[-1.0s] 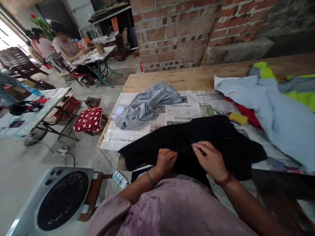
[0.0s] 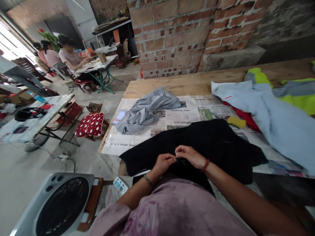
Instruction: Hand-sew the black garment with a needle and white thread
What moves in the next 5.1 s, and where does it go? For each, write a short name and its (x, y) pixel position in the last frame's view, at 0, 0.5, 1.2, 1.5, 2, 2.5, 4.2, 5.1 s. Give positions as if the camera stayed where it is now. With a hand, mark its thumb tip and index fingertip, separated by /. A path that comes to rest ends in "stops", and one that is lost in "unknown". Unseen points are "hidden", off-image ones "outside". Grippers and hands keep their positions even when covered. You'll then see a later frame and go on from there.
needle with white thread: (176, 157) (177, 156) (177, 156) (178, 156) (179, 157) (182, 151) (205, 126) (191, 151)
left hand: (177, 159)/(177, 160) (177, 158)/(177, 159) (175, 158)/(177, 158) (171, 159)/(175, 157) (177, 159)/(179, 159) (179, 163)/(181, 165) (175, 162)/(176, 163) (143, 166)/(145, 166)
right hand: (176, 154)/(177, 153) (177, 153)/(177, 152) (177, 153)/(179, 153) (178, 154)/(179, 153) (178, 152)/(180, 151) (179, 145)/(182, 145) (213, 103)/(209, 102) (186, 156)/(187, 158)

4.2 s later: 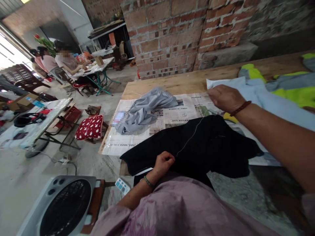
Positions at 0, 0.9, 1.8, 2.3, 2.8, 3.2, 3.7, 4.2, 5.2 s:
needle with white thread: (199, 122) (188, 147) stops
left hand: (173, 159)/(174, 160) (143, 164)/(144, 165) (146, 159)/(148, 158) (126, 155)/(130, 154) (176, 153)/(179, 153) (176, 157)/(180, 155) (175, 154)/(181, 154) (177, 156)/(179, 157) (180, 161)/(180, 153)
right hand: (205, 100)/(201, 99) (184, 153)/(184, 155) (184, 152)/(185, 154) (185, 153)/(185, 154) (186, 156)/(186, 156) (186, 155)/(186, 155) (186, 154)/(186, 156) (187, 155)/(186, 156) (186, 157)/(186, 157)

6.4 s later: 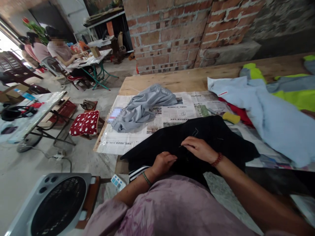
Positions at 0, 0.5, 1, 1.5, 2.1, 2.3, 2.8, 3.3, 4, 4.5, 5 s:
needle with white thread: (181, 146) (181, 153) (178, 156) (178, 156) (177, 156) (177, 157) (177, 156) (177, 157) stops
left hand: (175, 160)/(177, 159) (176, 160)/(178, 159) (176, 160)/(178, 159) (176, 159)/(178, 159) (176, 158)/(177, 159) (175, 158)/(176, 159) (171, 155)/(172, 153) (175, 163)/(176, 163) (175, 161)/(175, 162) (175, 161)/(175, 162) (173, 160)/(174, 159)
right hand: (184, 145)/(180, 147) (184, 151)/(181, 155) (181, 153)/(179, 158) (181, 155)/(178, 159) (180, 156)/(177, 160) (179, 156)/(177, 160) (179, 155)/(177, 159) (179, 156)/(178, 160) (179, 156)/(177, 160) stops

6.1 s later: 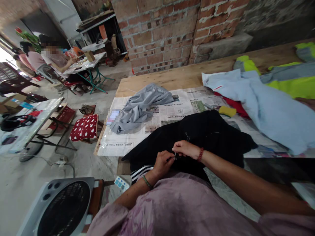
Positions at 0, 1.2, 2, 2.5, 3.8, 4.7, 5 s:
left hand: (174, 158)/(176, 158) (171, 157)/(173, 157) (171, 158)/(174, 159) (170, 159)/(173, 159) (169, 155)/(169, 156) (172, 158)/(174, 158) (170, 156)/(171, 158)
right hand: (172, 150)/(175, 152) (175, 158)/(172, 158) (179, 162)/(175, 162) (182, 163)/(178, 164) (178, 158)/(175, 159) (176, 156)/(174, 157) (176, 155)/(174, 155)

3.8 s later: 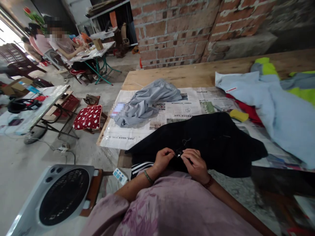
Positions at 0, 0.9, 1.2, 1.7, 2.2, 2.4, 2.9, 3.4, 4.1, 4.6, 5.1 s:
needle with white thread: (180, 154) (180, 153) (179, 152) (179, 148) (181, 139) (190, 127) (198, 122) (183, 145) (193, 137) stops
left hand: (174, 153)/(174, 154) (177, 156)/(179, 157) (175, 155)/(176, 156) (175, 155)/(177, 155) (175, 155)/(176, 156) (174, 155)/(175, 156) (174, 155)/(175, 156) (174, 160)/(174, 149) (132, 131)/(135, 128) (181, 148)/(180, 144) (180, 143)/(183, 147)
right hand: (184, 157)/(182, 158) (182, 155)/(180, 155) (183, 154)/(181, 154) (188, 142)/(186, 141) (183, 131)/(179, 133) (194, 112)/(191, 112) (205, 98)/(200, 97) (181, 148)/(180, 150) (190, 141)/(189, 143) (193, 145)/(190, 145) (192, 146)/(189, 146)

